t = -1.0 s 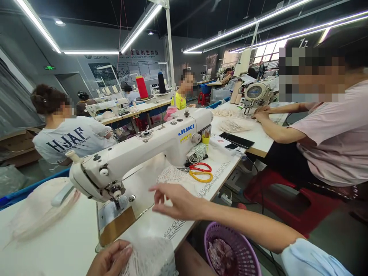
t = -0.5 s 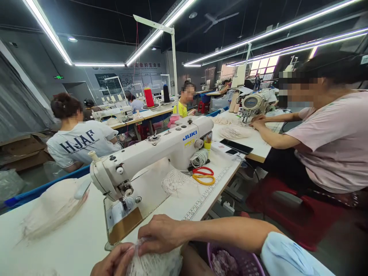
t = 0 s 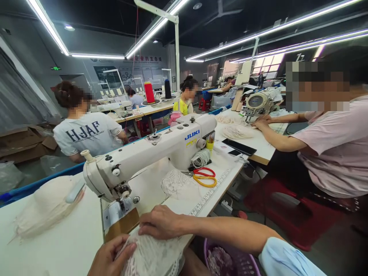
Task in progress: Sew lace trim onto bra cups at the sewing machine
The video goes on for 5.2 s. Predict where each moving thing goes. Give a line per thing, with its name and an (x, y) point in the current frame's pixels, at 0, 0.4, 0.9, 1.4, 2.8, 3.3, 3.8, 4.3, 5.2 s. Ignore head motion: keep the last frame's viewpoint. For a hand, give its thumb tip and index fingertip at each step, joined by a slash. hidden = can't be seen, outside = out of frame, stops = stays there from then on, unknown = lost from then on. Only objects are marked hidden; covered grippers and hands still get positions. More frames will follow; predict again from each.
white lace bra cup piece: (153, 255) (140, 242) (139, 237) (131, 230) (123, 210) (123, 210) (120, 214) (125, 212) (124, 211)
left hand: (137, 237)/(135, 245) (118, 237)/(117, 247) (125, 229)/(129, 227) (118, 225)/(126, 218) unknown
right hand: (140, 232)/(144, 227) (139, 209)/(143, 215) (136, 208)/(136, 211) (129, 222)/(130, 214) (129, 223)/(135, 217) (133, 217)/(133, 217) (129, 222)/(134, 220) (133, 221)/(131, 228) (133, 218)/(133, 227)

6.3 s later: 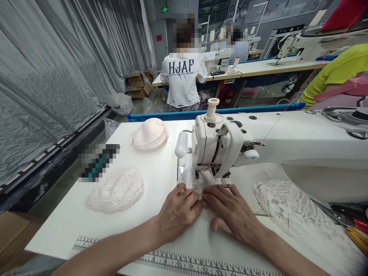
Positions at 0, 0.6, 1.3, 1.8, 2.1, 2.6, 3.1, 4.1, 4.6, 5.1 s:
white lace bra cup piece: (200, 183) (193, 169) (193, 171) (192, 167) (191, 162) (171, 217) (170, 227) (178, 221) (176, 220) (179, 211)
left hand: (198, 201)/(201, 202) (195, 184)/(199, 181) (192, 188)/(197, 188) (190, 183)/(194, 183) (189, 173)/(191, 179) (165, 256)/(175, 248) (199, 206)/(208, 195) (191, 191)/(195, 184) (190, 190)/(194, 183) (190, 196)/(195, 198)
right hand: (210, 227)/(203, 200) (202, 199)/(200, 178) (205, 210)/(203, 194) (208, 202)/(205, 190) (206, 198)/(204, 186) (212, 220)/(200, 221) (218, 224)/(205, 224) (215, 213)/(209, 217) stops

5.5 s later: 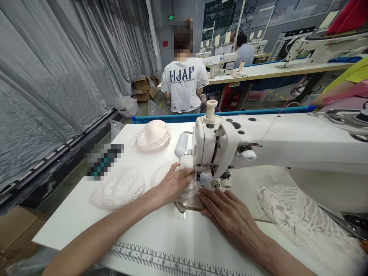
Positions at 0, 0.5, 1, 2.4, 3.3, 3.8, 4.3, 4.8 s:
white lace bra cup piece: (179, 182) (179, 172) (178, 171) (177, 181) outside outside outside outside
right hand: (205, 204)/(201, 198) (203, 203)/(200, 194) (207, 206)/(200, 199) (195, 217)/(193, 197) outside unknown

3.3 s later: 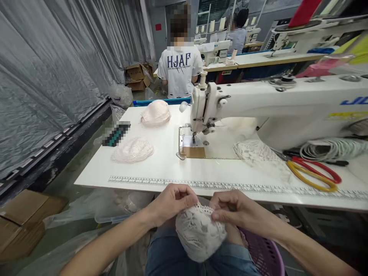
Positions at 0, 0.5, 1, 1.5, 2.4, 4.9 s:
white lace bra cup piece: (200, 230) (220, 238) (219, 241) (214, 232) (210, 232) hidden
left hand: (204, 204)/(198, 208) (225, 238)/(214, 237) (225, 241)/(216, 238) (217, 231)/(212, 230) (205, 224)/(196, 227) unknown
right hand: (214, 220)/(216, 219) (232, 247)/(233, 249) (223, 240)/(231, 247) (215, 228)/(225, 236) (221, 247)/(221, 247) (234, 253)/(233, 246)

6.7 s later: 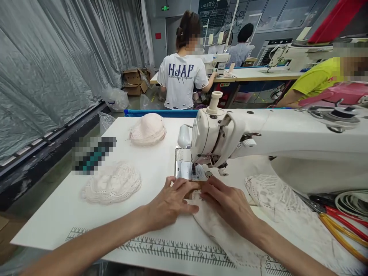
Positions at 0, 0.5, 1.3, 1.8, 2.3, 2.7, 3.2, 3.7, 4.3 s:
white lace bra cup piece: (221, 228) (220, 229) (221, 223) (219, 220) (206, 185) (205, 180) (205, 176) stops
left hand: (183, 198)/(198, 208) (190, 203)/(201, 206) (187, 201)/(201, 204) (190, 203)/(203, 205) (186, 180)/(197, 180) (185, 175)/(199, 173) (190, 177)/(194, 179) (188, 176)/(190, 182) (190, 179)/(198, 178)
right hand: (208, 190)/(200, 188) (212, 202)/(206, 207) (204, 183)/(203, 187) (211, 194)/(202, 190) (206, 173)/(199, 169) (208, 170)/(199, 170) (200, 196)/(198, 189) (202, 193)/(194, 185) (199, 200)/(196, 187)

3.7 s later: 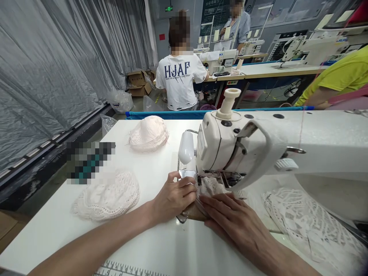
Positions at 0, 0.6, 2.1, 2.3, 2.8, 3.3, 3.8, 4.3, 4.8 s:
white lace bra cup piece: (212, 191) (212, 191) (204, 180) (203, 177) outside hidden hidden hidden outside
left hand: (192, 191)/(195, 198) (194, 195)/(203, 194) (183, 187)/(196, 179) (181, 188)/(196, 179) outside/(208, 271) unknown
right hand: (209, 214)/(200, 203) (206, 226)/(202, 206) (207, 214)/(206, 197) (206, 201)/(208, 185) outside unknown

